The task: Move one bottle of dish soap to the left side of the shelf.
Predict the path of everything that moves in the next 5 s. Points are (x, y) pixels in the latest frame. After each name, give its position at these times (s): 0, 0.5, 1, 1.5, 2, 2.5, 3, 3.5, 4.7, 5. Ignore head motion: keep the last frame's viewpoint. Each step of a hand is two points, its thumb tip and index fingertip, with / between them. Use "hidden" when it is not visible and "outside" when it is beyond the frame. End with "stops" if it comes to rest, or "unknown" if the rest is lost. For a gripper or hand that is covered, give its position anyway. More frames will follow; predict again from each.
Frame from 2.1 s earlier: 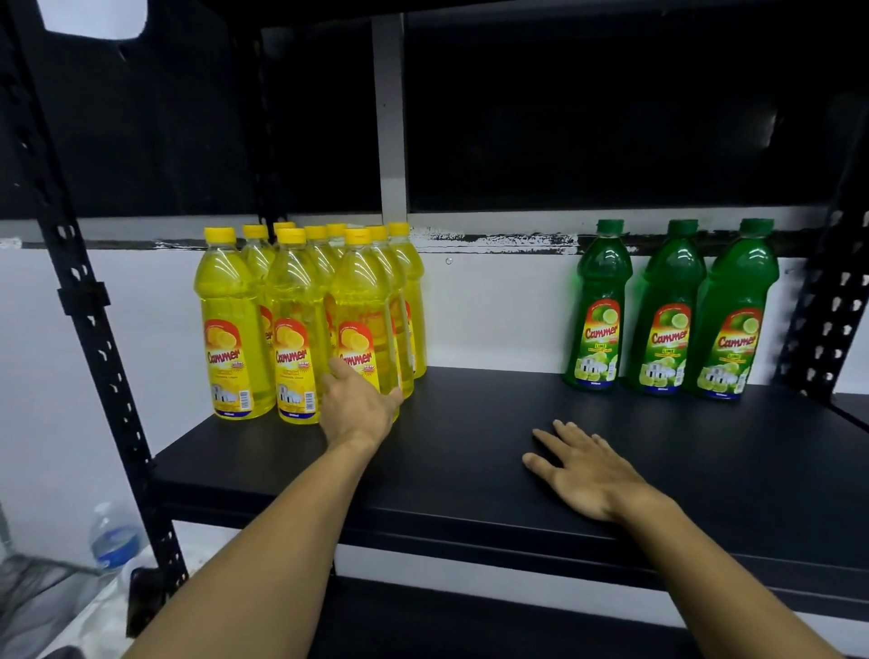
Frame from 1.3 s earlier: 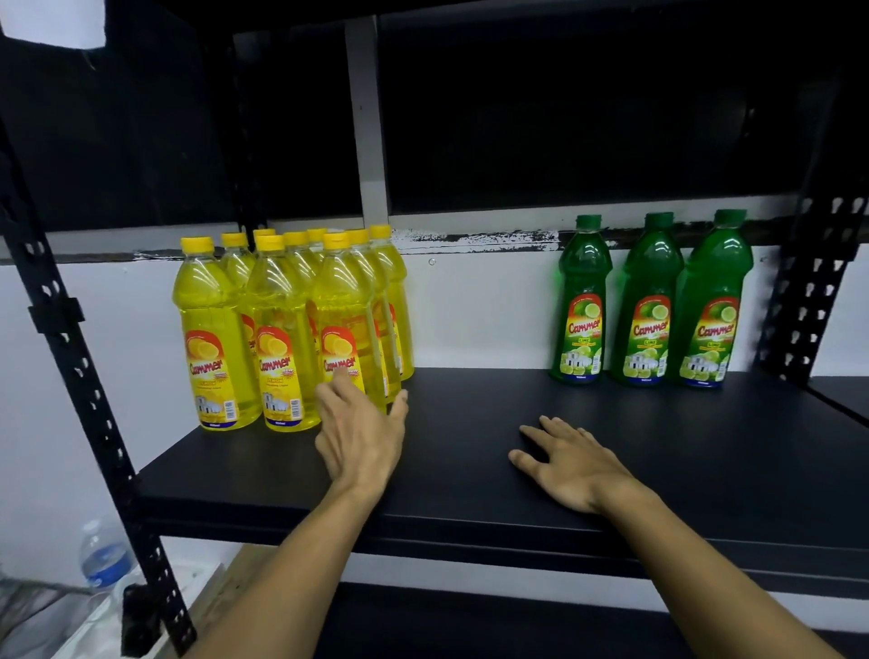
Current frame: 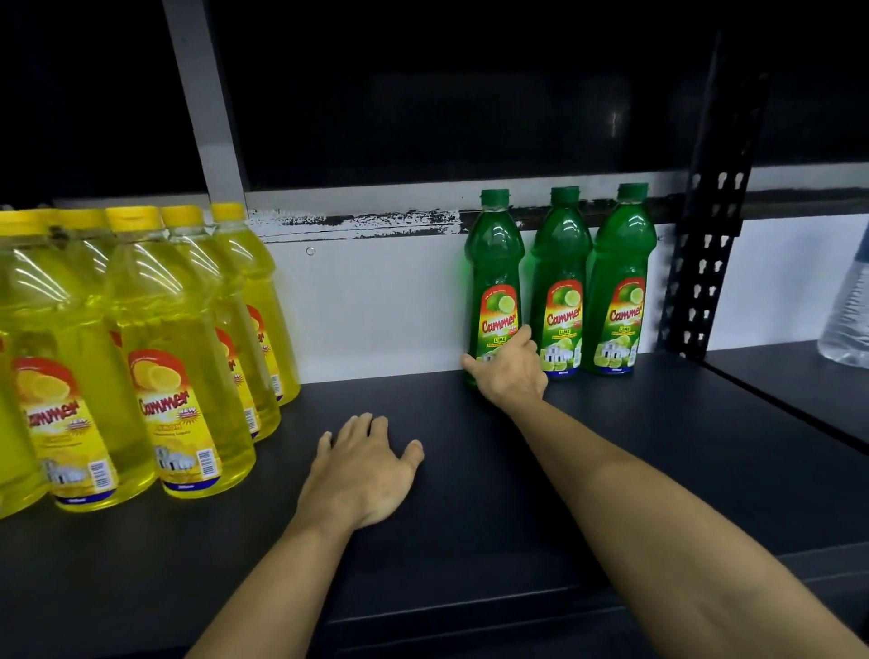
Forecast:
green dish soap bottle: (496, 289) (488, 329) (482, 346) (482, 346) (481, 339) (367, 332) (322, 310) stops
left hand: (414, 435)/(384, 413) (417, 437)/(383, 415) (416, 437)/(382, 418) (388, 404)/(381, 403) (553, 409)/(435, 375) (430, 416)/(336, 389) (365, 371)/(295, 358) (364, 361)/(297, 351) (373, 366)/(303, 359) (403, 418)/(340, 386)
right hand: (464, 355)/(523, 329) (449, 417)/(526, 376) (493, 410)/(546, 369) (559, 446)/(555, 418) (560, 446)/(555, 415) (531, 443)/(525, 415) (501, 430)/(502, 401) stops

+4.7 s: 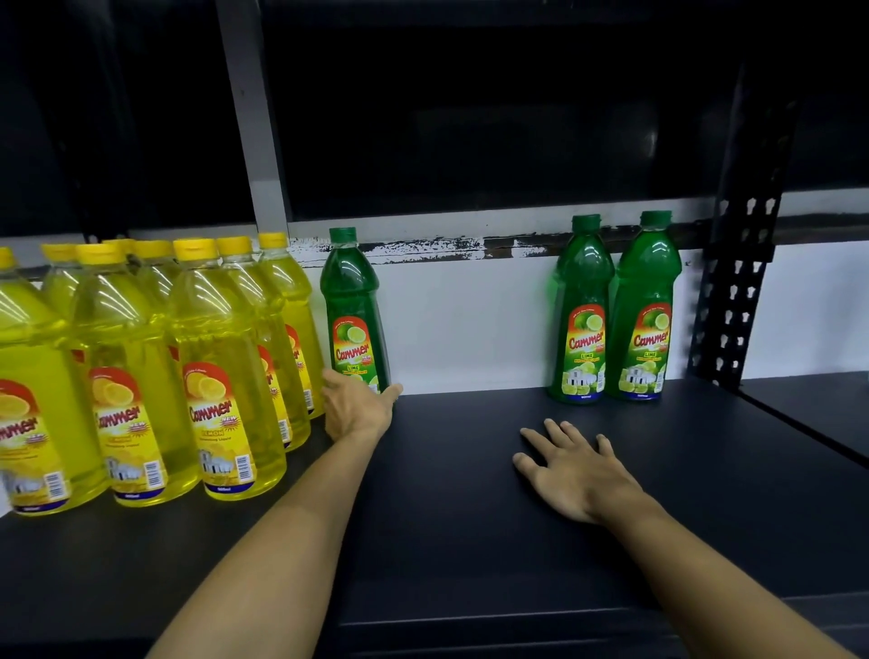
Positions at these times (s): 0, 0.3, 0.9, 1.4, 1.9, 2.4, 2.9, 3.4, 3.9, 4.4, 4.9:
green dish soap bottle: (582, 311) (582, 311) (582, 311) (582, 307) (575, 321) (543, 359) (526, 372) (526, 372) (526, 372) (500, 366) (347, 360)
left hand: (398, 384)/(334, 375) (424, 435)/(366, 402) (436, 466)/(408, 437) (437, 464)/(410, 434) (437, 463)/(410, 436) (439, 466)/(410, 440) (440, 466)/(409, 440) (439, 465)/(409, 439) (532, 428)/(458, 380) (565, 440)/(458, 393) (402, 420)/(305, 384)
right hand: (519, 452)/(524, 422) (519, 451)/(524, 423) (534, 431)/(548, 416) (548, 346)/(616, 327) (544, 359)/(611, 344) (503, 411)/(570, 392) (480, 430)/(559, 398) (596, 456)/(605, 428) (595, 463)/(595, 433) stops

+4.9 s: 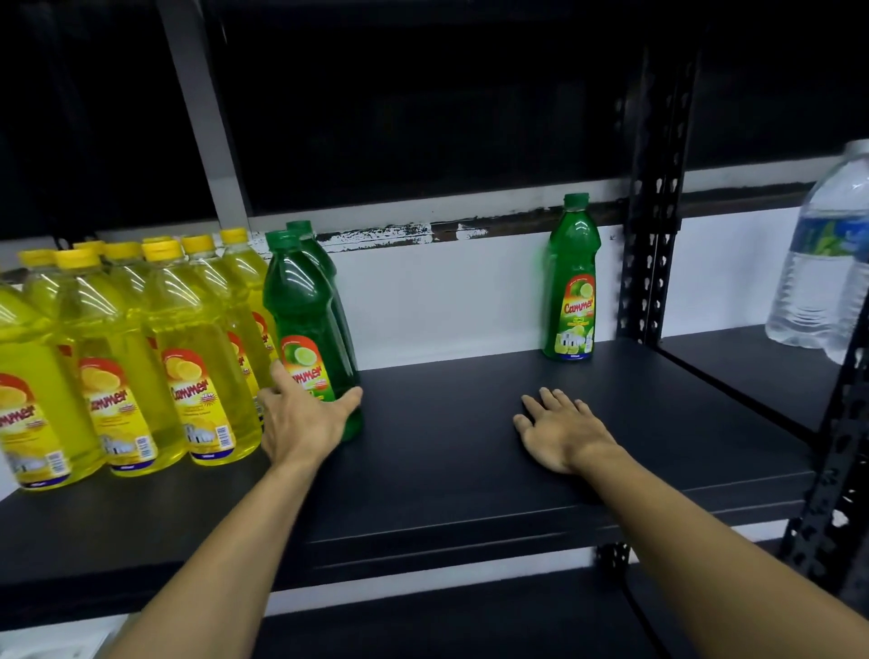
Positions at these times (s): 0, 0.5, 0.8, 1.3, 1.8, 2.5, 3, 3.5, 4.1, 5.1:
green dish soap bottle: (308, 340) (294, 327) (295, 325) (294, 326) (295, 325) (301, 321) stops
green dish soap bottle: (573, 279) (573, 279) (573, 279) (573, 279) (573, 279) (573, 279) (573, 279) (571, 279) (563, 287) (490, 331)
left hand: (360, 388)/(273, 362) (342, 371)/(277, 371) (344, 368)/(279, 366) (345, 368)/(278, 366) (345, 366)/(278, 365) (414, 431)/(369, 401) (452, 418)/(432, 396) (453, 416)/(432, 392) (452, 416)/(431, 392) (425, 417)/(432, 397)
right hand: (521, 412)/(528, 391) (519, 413)/(525, 391) (520, 412)/(526, 390) (519, 413)/(526, 390) (519, 411)/(526, 391) (517, 412)/(526, 392) (546, 375)/(560, 368) (533, 317)/(594, 301) (533, 323)/(585, 314) (465, 372)/(521, 354)

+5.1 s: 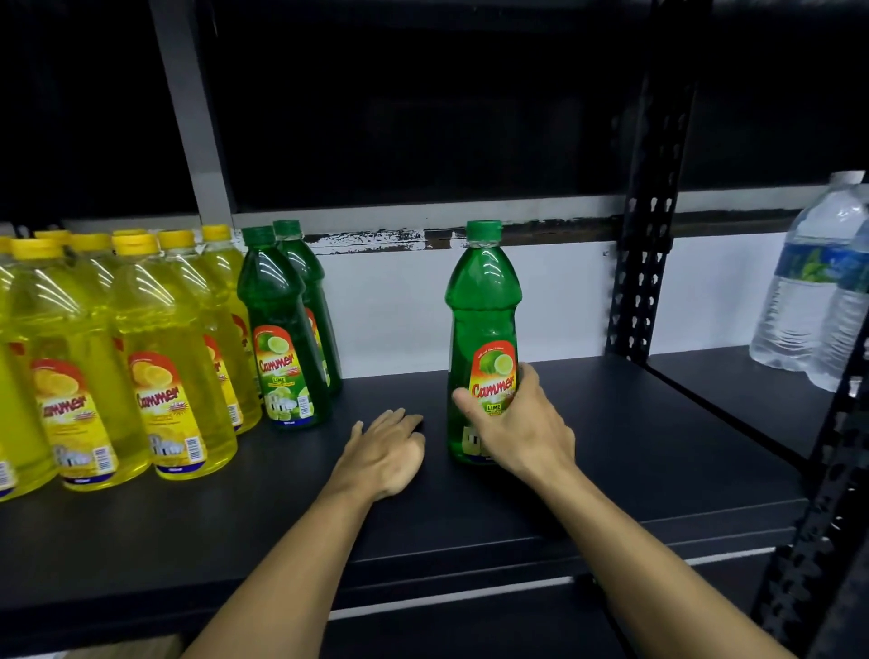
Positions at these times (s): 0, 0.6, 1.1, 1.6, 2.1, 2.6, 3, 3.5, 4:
green dish soap bottle: (483, 344) (480, 345) (480, 342) (366, 352) (261, 354) stops
left hand: (413, 432)/(419, 410) (426, 400)/(416, 396) (534, 400)/(447, 373) (419, 418)/(325, 383) (310, 416)/(215, 399) (313, 410)/(231, 397) (315, 408)/(230, 393) (314, 407)/(224, 393) (310, 414)/(221, 398)
right hand: (458, 387)/(515, 369) (531, 429)/(532, 409) (532, 430)/(534, 407) (490, 435)/(504, 411) (444, 439)/(447, 415) stops

